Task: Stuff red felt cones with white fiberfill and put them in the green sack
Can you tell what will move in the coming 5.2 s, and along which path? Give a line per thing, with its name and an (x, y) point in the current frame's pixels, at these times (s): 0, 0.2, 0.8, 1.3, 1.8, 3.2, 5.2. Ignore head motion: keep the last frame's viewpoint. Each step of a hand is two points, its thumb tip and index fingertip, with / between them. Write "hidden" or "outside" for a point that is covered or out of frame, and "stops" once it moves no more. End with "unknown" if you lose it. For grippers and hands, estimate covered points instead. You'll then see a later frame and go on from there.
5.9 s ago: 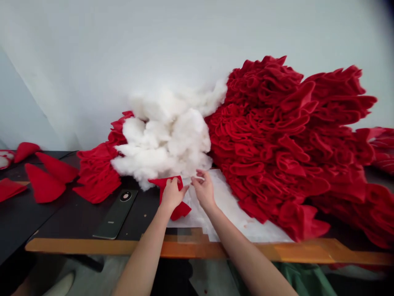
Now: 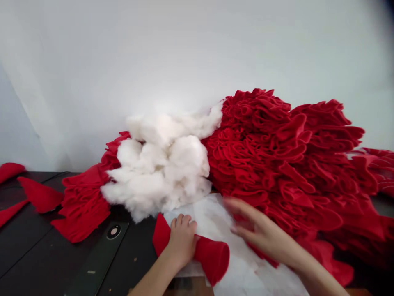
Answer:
red felt cone: (211, 255) (210, 253) (210, 253) (210, 253) (210, 253) (210, 253) (217, 250)
clump of white fiberfill: (188, 155) (188, 155) (194, 160) (202, 170) (243, 179) (233, 214) outside
left hand: (195, 235)/(198, 226) (193, 206)/(190, 191) (194, 178)/(183, 148) (195, 174)/(194, 160) (187, 174)/(178, 154) (214, 208)/(205, 198) (213, 251)/(215, 244)
right hand: (223, 223)/(216, 205) (191, 174)/(195, 138) (192, 167)/(188, 155) (196, 173)/(193, 167) (236, 179)/(235, 166) (227, 212)/(226, 198) (272, 284)/(259, 265)

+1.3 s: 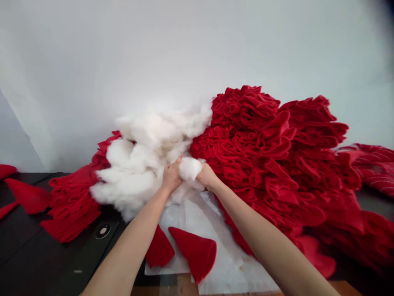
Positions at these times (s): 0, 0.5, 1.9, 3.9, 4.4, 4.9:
red felt cone: (197, 252) (197, 252) (197, 252) (204, 248) (200, 226) (195, 225)
clump of white fiberfill: (190, 169) (227, 178) (215, 213) outside outside (223, 292)
left hand: (185, 173)/(184, 159) (178, 173)/(169, 153) (200, 207)/(192, 197) (199, 249)/(202, 242) (202, 251)/(213, 246) (201, 246)/(208, 241)
right hand: (185, 172)/(182, 166) (222, 177)/(223, 164) (211, 211)/(213, 197) (252, 280)/(241, 261) unknown

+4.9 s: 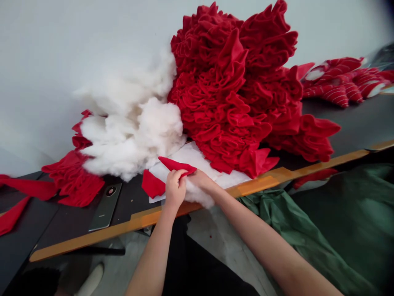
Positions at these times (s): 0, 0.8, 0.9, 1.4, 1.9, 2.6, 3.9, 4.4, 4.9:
red felt cone: (178, 166) (180, 164) (181, 165) (164, 161) (156, 158) (170, 178) (171, 178) (167, 181) (168, 182)
clump of white fiberfill: (197, 192) (191, 180) (193, 178) (181, 172) (172, 168) (184, 189) hidden hidden hidden
left hand: (183, 176)/(187, 172) (180, 171)/(183, 167) (182, 171)/(185, 167) (169, 171)/(168, 166) (162, 166)/(157, 164) (174, 185)/(170, 180) (174, 174)/(167, 168) (157, 170)/(164, 167) unknown
right hand: (181, 168)/(180, 165) (190, 172)/(187, 167) (192, 170)/(189, 165) (179, 184)/(178, 158) (181, 166)/(177, 154) (187, 189)/(182, 179) (185, 176)/(187, 169) (187, 195)/(172, 187) unknown

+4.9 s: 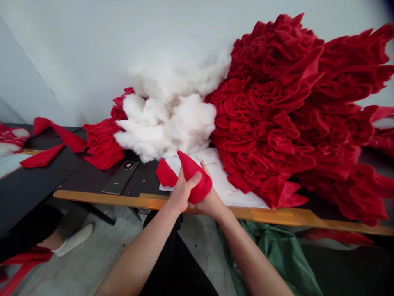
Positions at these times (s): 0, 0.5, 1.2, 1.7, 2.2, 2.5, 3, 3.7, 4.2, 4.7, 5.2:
red felt cone: (191, 175) (193, 177) (181, 167) (182, 169) (204, 163) (201, 168) (203, 171) (199, 170) (200, 172) (195, 172) (194, 173)
clump of white fiberfill: hidden hidden (194, 174) (196, 173) (205, 172) (202, 178) (201, 179) (201, 182) (196, 182) stops

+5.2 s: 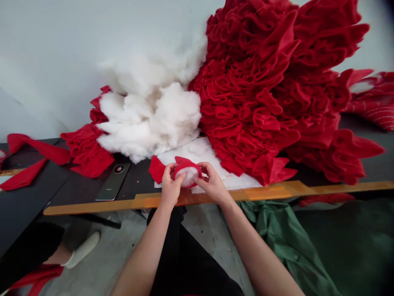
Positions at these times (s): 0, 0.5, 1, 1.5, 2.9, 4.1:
red felt cone: (185, 166) (187, 166) (188, 167) (194, 170) (179, 170) (180, 173)
clump of white fiberfill: (187, 175) (188, 178) (189, 181) (196, 184) hidden hidden
left hand: (185, 174)/(179, 166) (182, 176)/(178, 171) (182, 178)/(181, 172) (177, 175)/(177, 170) (184, 165)/(173, 157) (174, 166)/(178, 164)
right hand: (197, 178)/(196, 168) (195, 177)/(196, 170) (198, 180)/(200, 174) (200, 177)/(206, 173) (200, 177)/(199, 172) (195, 189)/(189, 177)

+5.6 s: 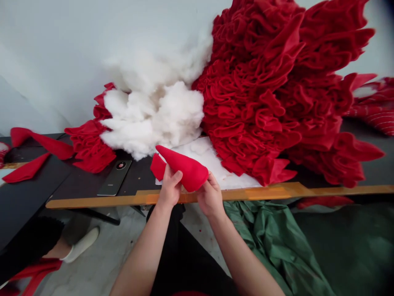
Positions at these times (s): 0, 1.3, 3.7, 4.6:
red felt cone: (187, 169) (211, 156) hidden hidden
red felt cone: (158, 168) (158, 168) (158, 168) (171, 169)
left hand: (184, 169)/(179, 159) (196, 162)/(190, 159) unknown
right hand: (197, 174)/(197, 172) (210, 159)/(213, 153) (295, 238)/(284, 232) (181, 165)/(176, 161)

